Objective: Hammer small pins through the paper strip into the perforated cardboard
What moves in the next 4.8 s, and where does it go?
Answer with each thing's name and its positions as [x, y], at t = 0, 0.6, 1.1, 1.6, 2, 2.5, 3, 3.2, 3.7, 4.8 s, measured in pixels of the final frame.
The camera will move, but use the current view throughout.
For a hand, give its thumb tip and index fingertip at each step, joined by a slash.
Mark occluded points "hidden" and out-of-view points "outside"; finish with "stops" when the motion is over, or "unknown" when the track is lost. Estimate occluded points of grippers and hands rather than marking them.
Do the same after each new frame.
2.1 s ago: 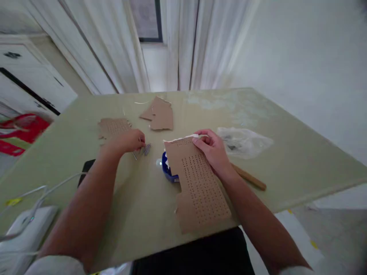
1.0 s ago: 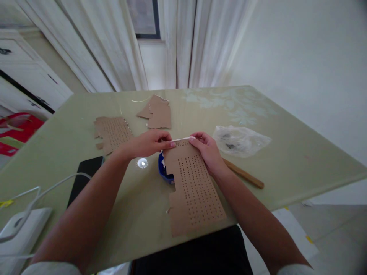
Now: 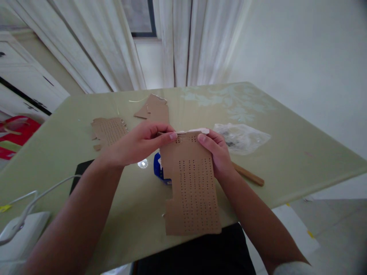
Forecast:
large perforated cardboard piece: [190, 183] [191, 186] [191, 185] [191, 190] [184, 186] [180, 187] [179, 187] [180, 188] [179, 190] [182, 200]
left hand: [179, 136]/[174, 146] [179, 138]/[175, 149] [178, 139]/[172, 151] [178, 139]/[174, 151] [173, 142]/[170, 147] [158, 139]/[156, 144] [131, 152]/[122, 152] [129, 153]/[124, 153] unknown
right hand: [198, 134]/[192, 137] [201, 136]/[194, 146] [200, 137]/[194, 147] [201, 137]/[195, 148] [183, 140]/[185, 134] [181, 143]/[183, 137] [180, 143]/[183, 137] [179, 144]/[181, 138] [175, 147]/[178, 140] [174, 151]/[176, 143]

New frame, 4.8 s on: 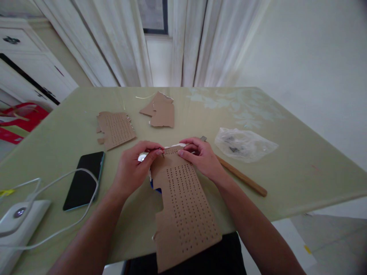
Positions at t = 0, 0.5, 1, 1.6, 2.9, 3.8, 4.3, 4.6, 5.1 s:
hammer with wooden handle: [229, 167] [229, 167] [229, 167] [229, 167] [224, 160] [215, 152] [210, 164] [210, 155] [205, 163]
left hand: [159, 149]/[162, 149] [158, 149]/[163, 150] [158, 149]/[162, 150] [158, 150]/[162, 151] [162, 151]/[165, 151] [164, 152]/[168, 153] [164, 153]/[168, 155] [165, 153]/[168, 155] [170, 163]/[167, 152]
right hand: [177, 152]/[179, 144] [177, 152]/[179, 145] [177, 152]/[179, 145] [177, 152]/[180, 145] [206, 149]/[210, 146] [192, 136]/[198, 145] [184, 144]/[191, 153] [186, 143]/[192, 151] [183, 151]/[187, 157]

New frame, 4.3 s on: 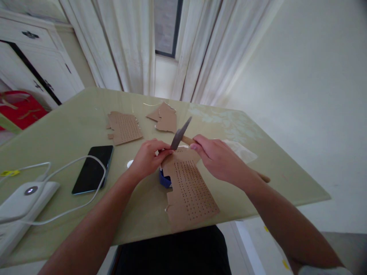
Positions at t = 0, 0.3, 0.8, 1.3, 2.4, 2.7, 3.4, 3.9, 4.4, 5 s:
left hand: [172, 150]/[174, 153] [173, 151]/[174, 153] [176, 160]/[173, 151] [177, 162]/[174, 150] [143, 149]/[141, 153] [144, 150]/[142, 153] [143, 149]/[142, 152] [167, 145]/[166, 143] [171, 151]/[172, 150] [172, 152]/[173, 151]
right hand: [193, 143]/[196, 150] [193, 142]/[197, 149] [189, 149]/[191, 155] [191, 146]/[192, 153] [196, 146]/[195, 151] stops

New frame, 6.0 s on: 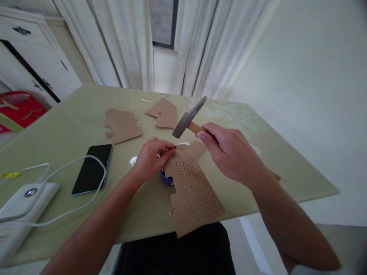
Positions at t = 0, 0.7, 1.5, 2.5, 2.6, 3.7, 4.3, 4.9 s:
hammer with wooden handle: [221, 145] [221, 145] [216, 154] [212, 147] [212, 148] [208, 150] [209, 150] [214, 147]
left hand: [174, 149]/[176, 150] [175, 151]/[175, 151] [179, 157]/[176, 140] [146, 142]/[143, 143] [144, 144]/[140, 147] [173, 147]/[173, 146] [175, 149]/[175, 149] [177, 149]/[177, 151]
right hand: [198, 135]/[201, 144] [199, 137]/[201, 144] [194, 146]/[195, 152] [203, 138]/[201, 142] [202, 139]/[200, 142] [197, 140]/[195, 145] [197, 141]/[195, 145] [201, 137]/[201, 144]

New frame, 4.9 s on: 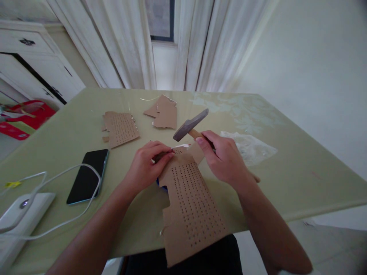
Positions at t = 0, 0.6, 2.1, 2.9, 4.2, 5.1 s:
hammer with wooden handle: [215, 150] [225, 146] [216, 148] [214, 153] stops
left hand: [172, 153]/[173, 154] [174, 154]/[175, 155] [163, 146]/[161, 138] [146, 148]/[145, 150] [171, 150]/[172, 149] [172, 149]/[173, 149]

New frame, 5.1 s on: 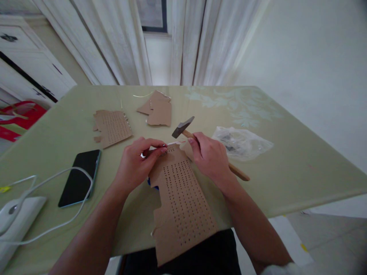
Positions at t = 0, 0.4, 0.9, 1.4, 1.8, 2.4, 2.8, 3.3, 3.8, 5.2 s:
hammer with wooden handle: [207, 149] [207, 149] [219, 143] [222, 158] [216, 157] [215, 154] [210, 145] [210, 149] stops
left hand: [164, 148]/[166, 147] [165, 148]/[167, 148] [167, 149]/[169, 148] [168, 149]/[170, 149] [170, 151]/[170, 148] [174, 159]/[170, 142] [135, 139]/[136, 140] [135, 143]/[135, 146] [162, 146]/[162, 145] [169, 149]/[170, 148]
right hand: [191, 138]/[192, 144] [191, 139]/[191, 144] [193, 131]/[197, 142] [186, 138]/[191, 146] [186, 141]/[190, 148] [188, 140]/[190, 147] [194, 131]/[193, 135] [195, 137]/[193, 140] [193, 137]/[193, 141] [191, 139]/[191, 142]

